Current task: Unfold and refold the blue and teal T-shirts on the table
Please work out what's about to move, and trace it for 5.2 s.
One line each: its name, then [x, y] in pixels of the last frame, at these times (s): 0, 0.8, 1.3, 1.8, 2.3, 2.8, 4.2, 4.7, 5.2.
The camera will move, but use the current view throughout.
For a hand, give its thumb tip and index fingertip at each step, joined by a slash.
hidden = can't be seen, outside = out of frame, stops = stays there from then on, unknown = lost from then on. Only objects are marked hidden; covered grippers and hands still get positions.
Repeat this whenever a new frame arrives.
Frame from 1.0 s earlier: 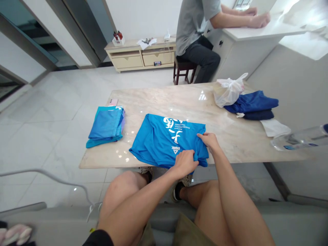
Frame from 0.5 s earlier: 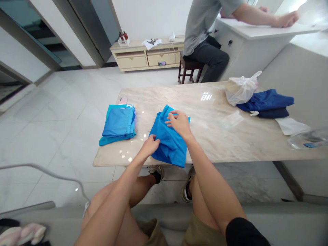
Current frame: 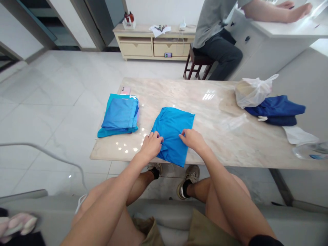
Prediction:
bright blue T-shirt with white Chinese characters: [173, 135] [174, 141] [178, 137] [181, 129] [179, 135] [180, 140] [178, 139] [189, 140] [229, 134]
left hand: [160, 143]/[162, 140] [163, 137]/[157, 139] [170, 132]/[164, 134] [163, 119]/[159, 119] [156, 117]/[154, 118] [165, 129]/[167, 125] [173, 151]/[172, 146] [180, 135]/[178, 132] [209, 134]/[205, 132]
right hand: [180, 134]/[183, 135] [186, 137]/[191, 137] [188, 130]/[190, 125] [202, 120]/[199, 117] [202, 116]/[201, 115] [195, 126]/[193, 123] [191, 134]/[197, 132] [184, 148]/[179, 136] [228, 137]/[226, 127]

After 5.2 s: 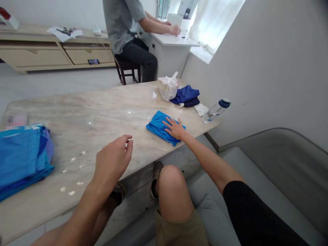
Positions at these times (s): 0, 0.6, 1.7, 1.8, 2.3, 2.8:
bright blue T-shirt with white Chinese characters: [165, 128] [180, 119] [181, 129] stops
left hand: [131, 141]/[132, 139] [154, 139]/[154, 139] outside outside outside/[96, 239] outside/[97, 245]
right hand: [164, 130]/[162, 123] [167, 127]/[169, 121] [146, 235]/[139, 213] [142, 241]/[136, 218] [147, 221]/[144, 200] [146, 232]/[141, 207]

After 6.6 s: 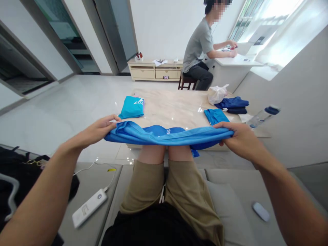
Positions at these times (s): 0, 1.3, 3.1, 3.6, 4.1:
blue gradient Yantai Marathon T-shirt: [168, 136] [158, 90] [168, 84] [178, 104] [181, 59]
left hand: [123, 125]/[120, 126] [124, 48]/[125, 35] [101, 27]/[100, 25] [150, 66]/[143, 65] [145, 28]/[142, 22]
right hand: [222, 140]/[210, 134] [179, 89]/[178, 91] unknown

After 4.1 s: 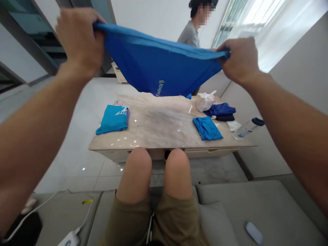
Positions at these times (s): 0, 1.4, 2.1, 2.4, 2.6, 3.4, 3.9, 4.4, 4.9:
blue gradient Yantai Marathon T-shirt: [164, 70] [157, 123] [158, 128] [158, 125] [158, 125] [159, 135] [160, 136] [160, 143] [162, 137]
left hand: [110, 33]/[107, 24] [146, 132]/[146, 125] [145, 131]/[143, 125] [147, 124]/[145, 119] [147, 126]/[145, 120] [141, 138]/[142, 139] [136, 130]/[134, 125] [137, 141]/[133, 141] [143, 129]/[137, 124]
right hand: [219, 55]/[216, 51] [169, 133]/[170, 127] [170, 130]/[172, 125] [169, 123]/[172, 118] [169, 124]/[172, 119] [180, 134]/[181, 135] [182, 130]/[188, 125] [183, 134]/[191, 134] [181, 127]/[189, 123]

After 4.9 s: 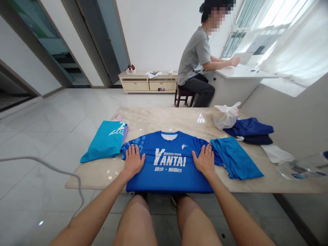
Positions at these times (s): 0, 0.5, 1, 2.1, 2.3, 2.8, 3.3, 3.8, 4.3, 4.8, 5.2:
blue gradient Yantai Marathon T-shirt: [169, 166] [169, 159] [159, 172] [155, 173] [161, 171] [166, 164] [165, 168] stops
left hand: [144, 153]/[136, 145] [143, 142]/[136, 135] [130, 164]/[121, 157] [128, 169]/[122, 159] [135, 165]/[130, 154] [141, 149]/[137, 141] [134, 159]/[131, 151] [134, 160]/[133, 151] stops
right hand: [194, 151]/[205, 145] [192, 137]/[202, 133] [201, 162]/[205, 157] [174, 164]/[174, 154] [177, 159]/[181, 148] [189, 147]/[190, 140] [204, 160]/[206, 152] [205, 161]/[206, 154] [206, 162]/[206, 154] stops

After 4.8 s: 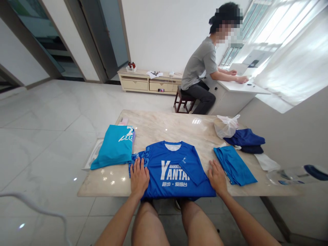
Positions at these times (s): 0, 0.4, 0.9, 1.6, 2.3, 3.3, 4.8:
blue gradient Yantai Marathon T-shirt: [173, 175] [173, 175] [173, 175] [173, 175] [173, 174] [181, 178] [170, 176]
right hand: [210, 169]/[209, 161] [210, 168]/[208, 160] [210, 168]/[209, 160] [210, 167]/[208, 160] [209, 166]/[207, 159] [209, 167]/[208, 160] [200, 152]/[200, 150]

